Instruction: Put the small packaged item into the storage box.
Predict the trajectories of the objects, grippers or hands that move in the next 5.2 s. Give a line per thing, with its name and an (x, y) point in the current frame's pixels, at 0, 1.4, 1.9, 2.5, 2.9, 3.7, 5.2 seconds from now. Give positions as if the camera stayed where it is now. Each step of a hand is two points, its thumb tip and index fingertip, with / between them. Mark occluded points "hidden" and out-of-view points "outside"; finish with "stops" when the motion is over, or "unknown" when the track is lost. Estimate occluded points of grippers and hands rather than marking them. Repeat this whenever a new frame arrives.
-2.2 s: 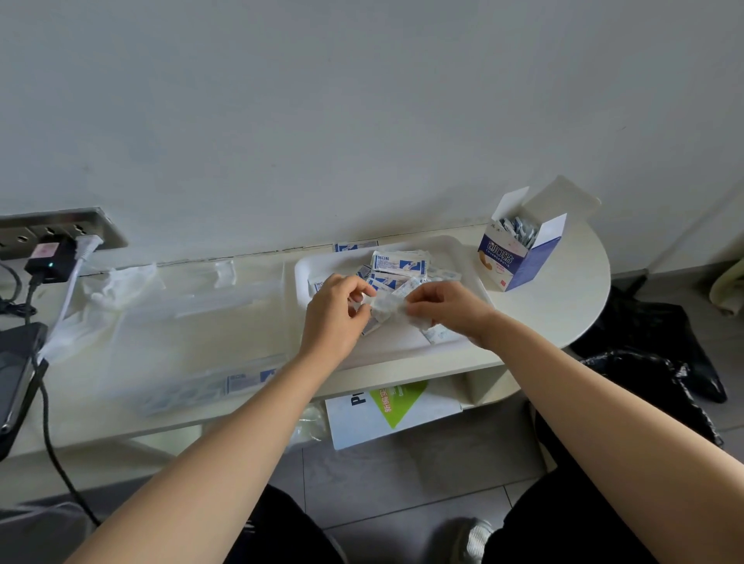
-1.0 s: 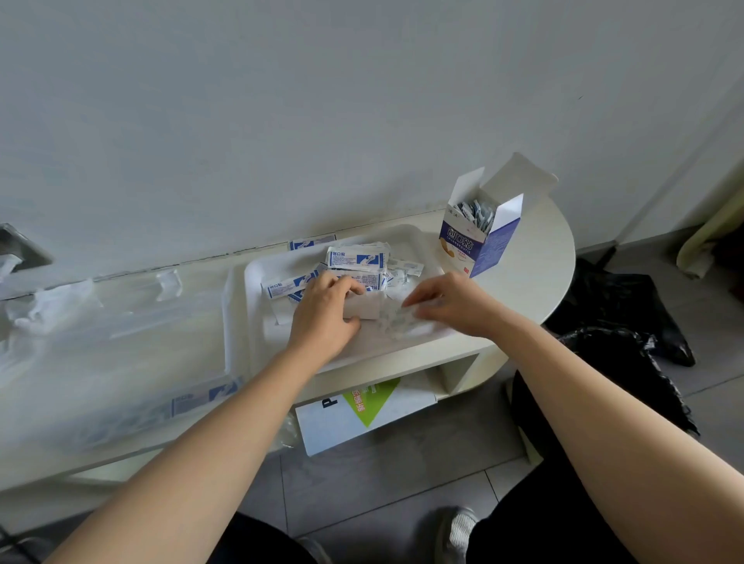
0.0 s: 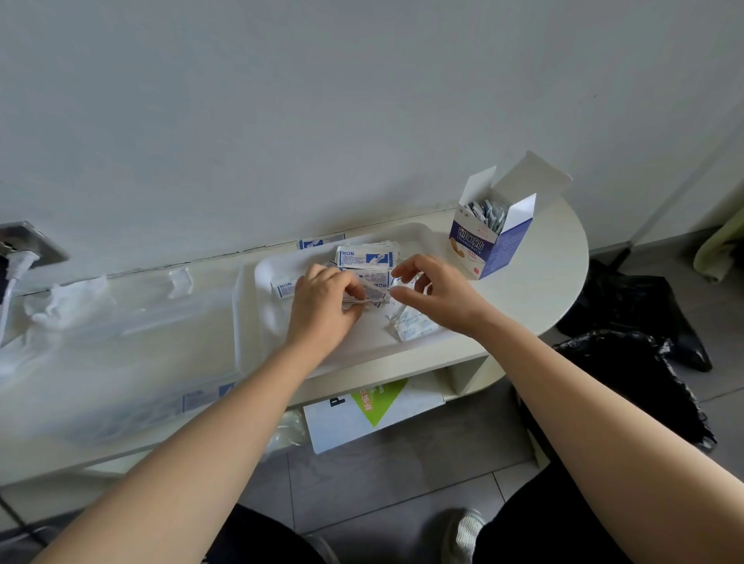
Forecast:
first stack of blue-white bandages: (363, 298) (350, 305) (337, 308) (373, 305) (358, 305) (344, 301) (399, 277)
pale translucent bandage packet: (381, 291) (363, 279) (409, 308) hidden hidden hidden hidden
left hand: (361, 303)/(360, 295) (349, 300)/(363, 288) (340, 302)/(350, 289) (373, 299)/(388, 297) (362, 292)/(373, 284) (338, 295)/(357, 288) (344, 318)/(322, 293)
right hand: (390, 287)/(394, 275) (377, 288)/(381, 286) (427, 303)/(418, 300) (376, 315)/(387, 310) (380, 296)/(375, 287) (345, 303)/(353, 290) (400, 285)/(403, 280)

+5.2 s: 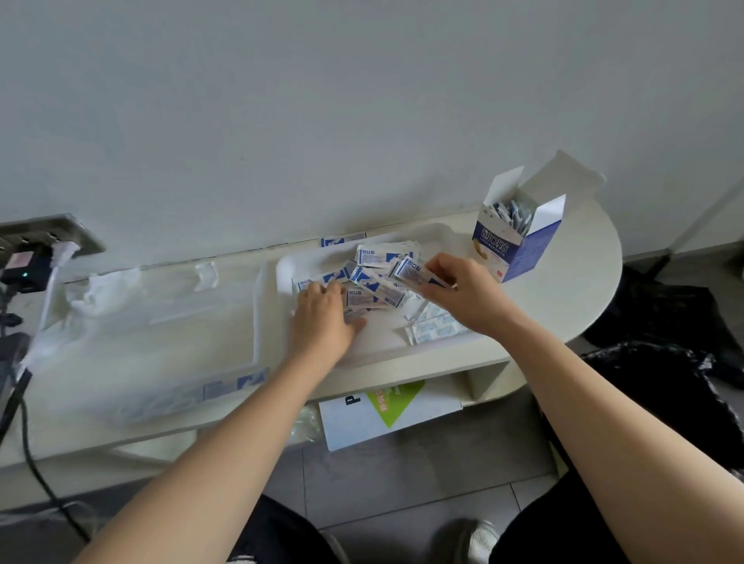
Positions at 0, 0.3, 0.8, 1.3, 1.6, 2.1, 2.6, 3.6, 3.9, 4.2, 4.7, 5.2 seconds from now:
first stack of blue-white bandages: (418, 277) (406, 275) (373, 300) (407, 272) (387, 296) (395, 279) (374, 318) (373, 318) (399, 282) (410, 284) (401, 293) (381, 299)
left hand: (362, 316)/(341, 291) (361, 313)/(344, 278) (349, 311)/(350, 297) (363, 296)/(353, 268) (358, 297)/(360, 285) (362, 314)/(345, 297) (339, 313)/(354, 309) (352, 317)/(351, 313) (359, 258)/(365, 244) (380, 272)/(369, 259) (374, 270)/(363, 277) (363, 281)/(359, 281)
right hand: (420, 285)/(422, 281) (407, 279)/(408, 276) (384, 307)/(376, 283) (409, 276)/(414, 277) (390, 297)/(387, 289) (399, 284)/(402, 281) (384, 312)/(375, 308) (381, 311)/(374, 309) (410, 283)/(401, 263) (419, 285)/(418, 281) (411, 291)/(405, 283) (390, 298)/(383, 290)

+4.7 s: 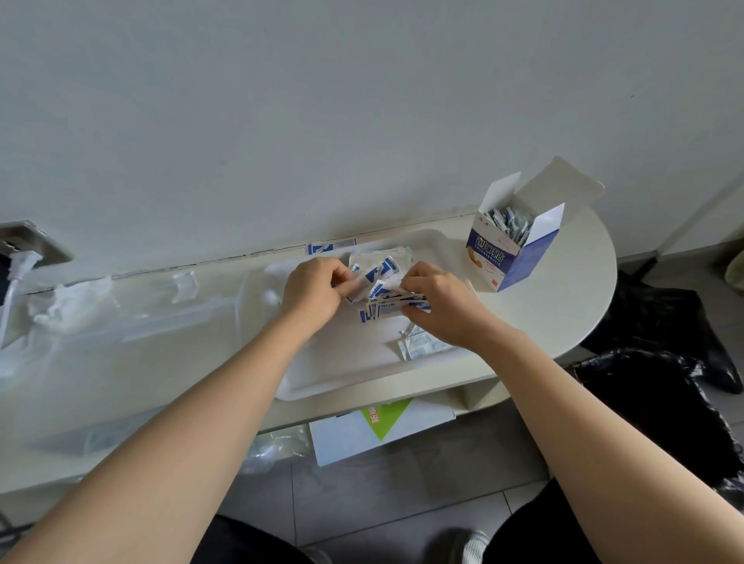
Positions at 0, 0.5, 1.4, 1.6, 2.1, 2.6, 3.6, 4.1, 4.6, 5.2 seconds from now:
first stack of blue-white bandages: (393, 305) (371, 312) (355, 308) (341, 315) (341, 325) (344, 327) (346, 329) (190, 314) (179, 384) (225, 375)
left hand: (364, 280)/(352, 287) (353, 294)/(349, 293) (360, 305)/(353, 310) (332, 323)/(335, 318) (341, 323)/(337, 309) (340, 328)/(335, 319) (319, 333)/(326, 327) (155, 316)/(184, 315) (177, 370)/(184, 367) (211, 361)/(218, 359)
right hand: (403, 303)/(398, 294) (382, 312)/(375, 303) (373, 310)/(362, 281) (368, 315)/(363, 309) (350, 327)/(355, 316) (352, 326)/(352, 317) (362, 329)/(357, 329) (206, 294)/(186, 290) (196, 349)/(180, 353) (221, 363)/(222, 346)

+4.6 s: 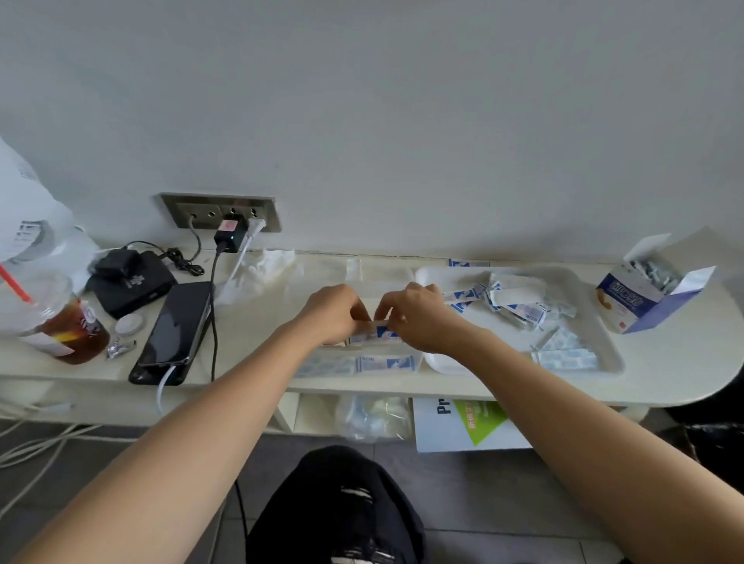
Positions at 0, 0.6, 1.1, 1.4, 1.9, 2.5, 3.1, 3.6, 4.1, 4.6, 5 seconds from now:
first stack of blue-white bandages: (372, 335) (388, 342) stops
white plastic tray: (515, 319) (515, 319) (515, 319) (515, 319) (515, 319) (509, 326) (526, 338) stops
left hand: (372, 325)/(371, 325) (380, 328)/(381, 329) (385, 332)/(387, 336) (384, 323)/(384, 324) (469, 284)/(476, 280) (469, 267)/(470, 274) (481, 266)/(471, 259) (483, 268)/(473, 262) (479, 256)/(475, 260) (506, 285)/(522, 282) (469, 309)/(461, 301)
right hand: (390, 312)/(374, 314) (404, 328)/(399, 317) (411, 327)/(403, 316) (407, 325)/(400, 314) (512, 305)/(502, 293) (515, 299)/(504, 281) (522, 299)/(514, 294) (524, 297)/(515, 290) (518, 308)/(514, 289) (521, 292)/(517, 284) (532, 307)/(525, 314)

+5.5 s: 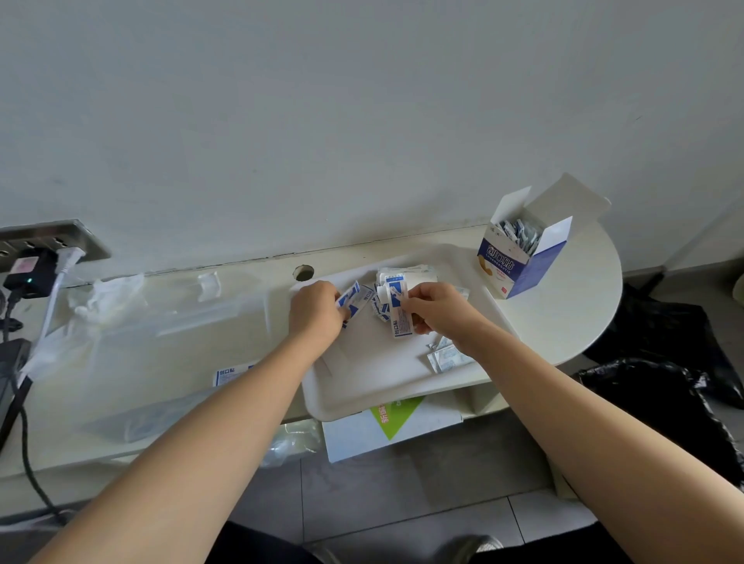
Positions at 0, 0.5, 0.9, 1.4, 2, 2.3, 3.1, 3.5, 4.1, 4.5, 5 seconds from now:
second stack of blue-white bandages: (398, 306) (401, 308) (401, 312) (398, 297) (444, 284) (457, 306) (409, 322) (417, 321) (376, 341) stops
white-backed bandage packet: hidden hidden hidden hidden hidden hidden (397, 296) (371, 276) (367, 283) stops
left hand: (343, 309)/(335, 316) (361, 313)/(341, 299) (364, 319)/(343, 308) (373, 298)/(360, 302) (388, 321)/(381, 303) (407, 306)/(389, 276) (392, 310)/(384, 295) (362, 290)/(345, 265) (359, 349)/(370, 328) (366, 336)/(371, 333) (369, 340)/(372, 335)
right hand: (407, 302)/(402, 311) (410, 304)/(405, 313) (408, 308)/(405, 317) (402, 296)/(401, 304) (447, 286)/(441, 289) (461, 300)/(455, 308) (417, 319)/(415, 311) (414, 323)/(413, 320) (396, 344)/(388, 329) (413, 297)/(410, 291) (393, 307)/(392, 306)

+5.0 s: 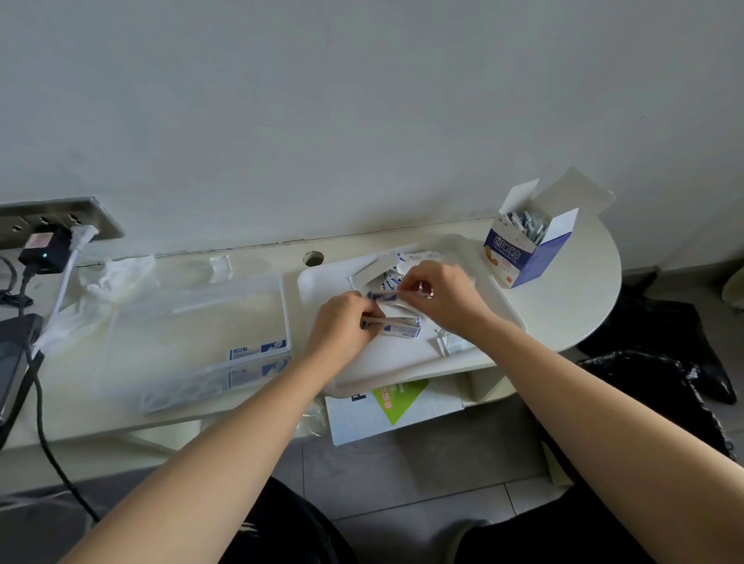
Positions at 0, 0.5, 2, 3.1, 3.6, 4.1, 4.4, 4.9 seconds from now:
second stack of blue-white bandages: (392, 326) (382, 330) (224, 326) (252, 335) (258, 330) (254, 332) stops
left hand: (379, 322)/(382, 319) (375, 327)/(379, 321) (214, 316)/(217, 325) (243, 336)/(210, 344) (242, 335)/(220, 341) (325, 287)/(328, 293) (431, 337)/(428, 323) (444, 343)/(444, 322)
right hand: (404, 291)/(403, 291) (386, 334)/(387, 323) (262, 299)/(258, 291) (267, 330)/(265, 321) (268, 330)/(265, 319) (393, 300)/(383, 303) (464, 330)/(444, 316) (469, 338)/(460, 309)

